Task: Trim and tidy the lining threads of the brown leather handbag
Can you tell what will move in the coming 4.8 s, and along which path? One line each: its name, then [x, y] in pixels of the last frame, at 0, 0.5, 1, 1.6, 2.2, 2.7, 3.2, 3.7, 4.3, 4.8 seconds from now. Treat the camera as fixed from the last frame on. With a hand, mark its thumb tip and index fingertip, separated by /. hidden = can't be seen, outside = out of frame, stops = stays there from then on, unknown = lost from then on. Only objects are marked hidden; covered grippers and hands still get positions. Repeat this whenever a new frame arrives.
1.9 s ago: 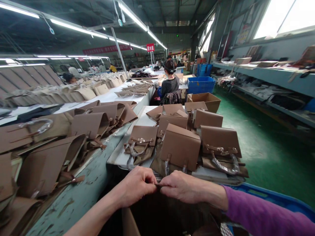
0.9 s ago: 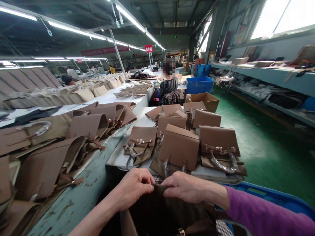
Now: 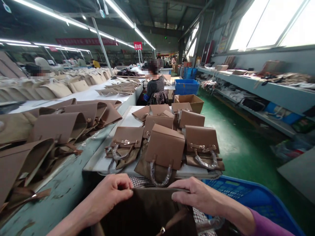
brown leather handbag with olive lining: [150, 214] [151, 218] [139, 226] [133, 232] [134, 233] [132, 227] [133, 219] outside stops
left hand: [131, 193]/[125, 200] [135, 194]/[131, 200] [126, 207]/[120, 212] [112, 208]/[112, 214] [118, 207]/[115, 206] [95, 216]/[99, 208] [105, 212]/[102, 205] [94, 233]/[88, 234] [101, 226]/[103, 226] [104, 223]/[104, 230]
right hand: [176, 198]/[169, 200] [178, 193]/[185, 207] [136, 208]/[138, 206] [135, 209]/[125, 216] [128, 216]/[130, 217] [126, 201]/[122, 207] [131, 188]/[124, 193] [104, 223]/[100, 217] [109, 218]/[113, 217] [111, 215]/[111, 217]

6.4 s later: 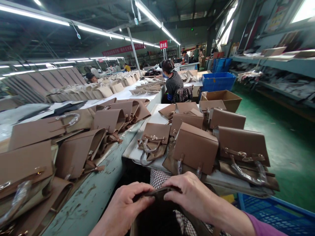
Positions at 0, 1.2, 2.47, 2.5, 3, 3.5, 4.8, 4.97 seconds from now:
brown leather handbag with olive lining: [162, 214] [161, 214] [163, 212] [163, 211] [166, 205] [167, 204] [170, 206] [169, 208]
left hand: [154, 197]/[159, 195] [153, 197]/[160, 192] [157, 188]/[163, 192] [157, 187]/[163, 191] [166, 183]/[171, 186] [165, 182]/[166, 189] [164, 181]/[167, 189] [164, 184]/[167, 194]
right hand: [166, 196]/[161, 196] [170, 189]/[169, 192] [170, 184]/[167, 186] [170, 183]/[167, 185] [171, 181]/[167, 175] [175, 181]/[171, 190] [177, 180]/[179, 189] [180, 188]/[178, 193]

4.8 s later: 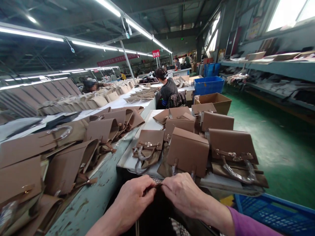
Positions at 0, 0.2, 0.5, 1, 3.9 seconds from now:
brown leather handbag with olive lining: [158, 214] [157, 216] [157, 217] [157, 228] [177, 193]
left hand: [153, 189]/[156, 196] [152, 191]/[155, 202] [151, 189]/[152, 198] [138, 199]/[134, 216] [136, 165]/[146, 165]
right hand: [166, 187]/[168, 195] [168, 194]/[166, 200] [173, 198]/[173, 203] [166, 195]/[164, 195] [195, 155]/[192, 153]

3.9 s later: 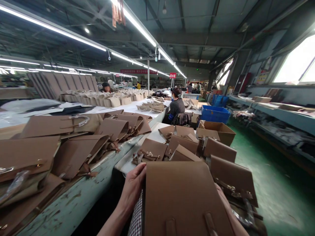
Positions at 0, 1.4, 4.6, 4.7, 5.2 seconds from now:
brown leather handbag with olive lining: [180, 202] [131, 231] hidden hidden hidden
brown leather handbag with olive lining: [150, 154] [150, 154] [149, 225] [149, 224] [140, 226]
left hand: [149, 165]/[154, 169] [123, 202]/[127, 196] unknown
right hand: [200, 172]/[198, 170] [142, 203]/[142, 209] [175, 229]/outside [174, 228]/outside outside

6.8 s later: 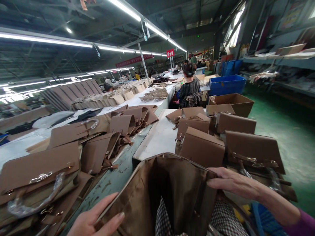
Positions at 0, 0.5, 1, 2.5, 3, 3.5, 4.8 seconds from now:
brown leather handbag with olive lining: [162, 197] [158, 204] [153, 211] [152, 214] [153, 202] [155, 201] [156, 208]
right hand: [209, 187]/[205, 192] [175, 181]/[166, 165] [145, 179]/[147, 179] [144, 175]/[145, 178] [149, 169]/[149, 174] [149, 171]/[148, 174] [146, 177]/[146, 180]

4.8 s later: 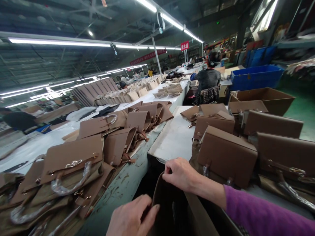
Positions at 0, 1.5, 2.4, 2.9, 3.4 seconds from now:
brown leather handbag with olive lining: [180, 211] [179, 200] [178, 199] [185, 202] [203, 204]
right hand: [167, 176]/[167, 179] [175, 174]/[178, 179] [174, 173]/[178, 179] [179, 172]/[178, 175] [235, 210]/[221, 174]

